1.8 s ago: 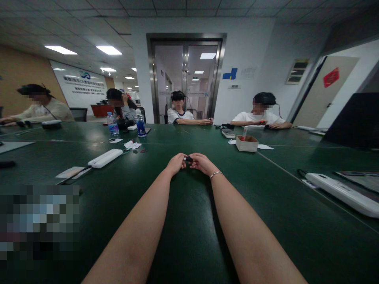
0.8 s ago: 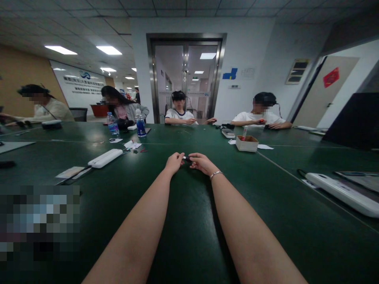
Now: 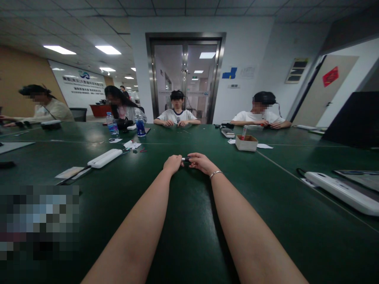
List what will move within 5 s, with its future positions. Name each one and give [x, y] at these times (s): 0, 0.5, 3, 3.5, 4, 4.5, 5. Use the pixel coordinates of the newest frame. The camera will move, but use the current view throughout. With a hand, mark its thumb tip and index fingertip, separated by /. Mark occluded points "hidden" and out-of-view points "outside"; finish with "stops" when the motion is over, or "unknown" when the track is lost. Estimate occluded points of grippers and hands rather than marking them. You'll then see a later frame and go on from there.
small black gadget with silver tip: [186, 162] [186, 160] hidden [129, 181] [157, 161] [187, 156] [186, 157]
left hand: [180, 155]/[183, 166] [181, 156]/[182, 155] unknown

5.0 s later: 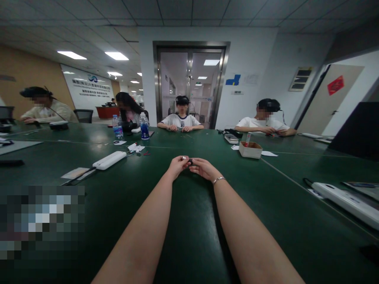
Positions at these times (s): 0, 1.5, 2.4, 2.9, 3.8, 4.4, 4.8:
left hand: [190, 158]/[189, 158] [188, 163]/[187, 165] [188, 161]/[186, 166] [187, 159]/[185, 167] [186, 160]/[188, 161] stops

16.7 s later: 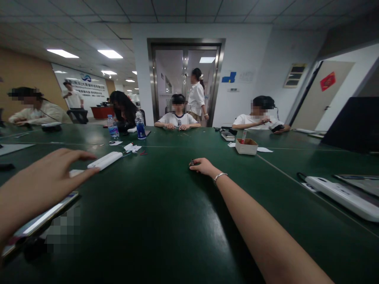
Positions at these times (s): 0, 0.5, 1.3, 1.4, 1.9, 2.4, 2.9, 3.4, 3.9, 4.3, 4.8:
left hand: [98, 167]/[92, 159] [191, 159]/[189, 155] [186, 167]/[186, 165] [186, 167]/[186, 165] [185, 163]/[185, 166] [185, 163]/[185, 167] [184, 162]/[184, 167] [184, 162]/[184, 168] [184, 161]/[183, 168] stops

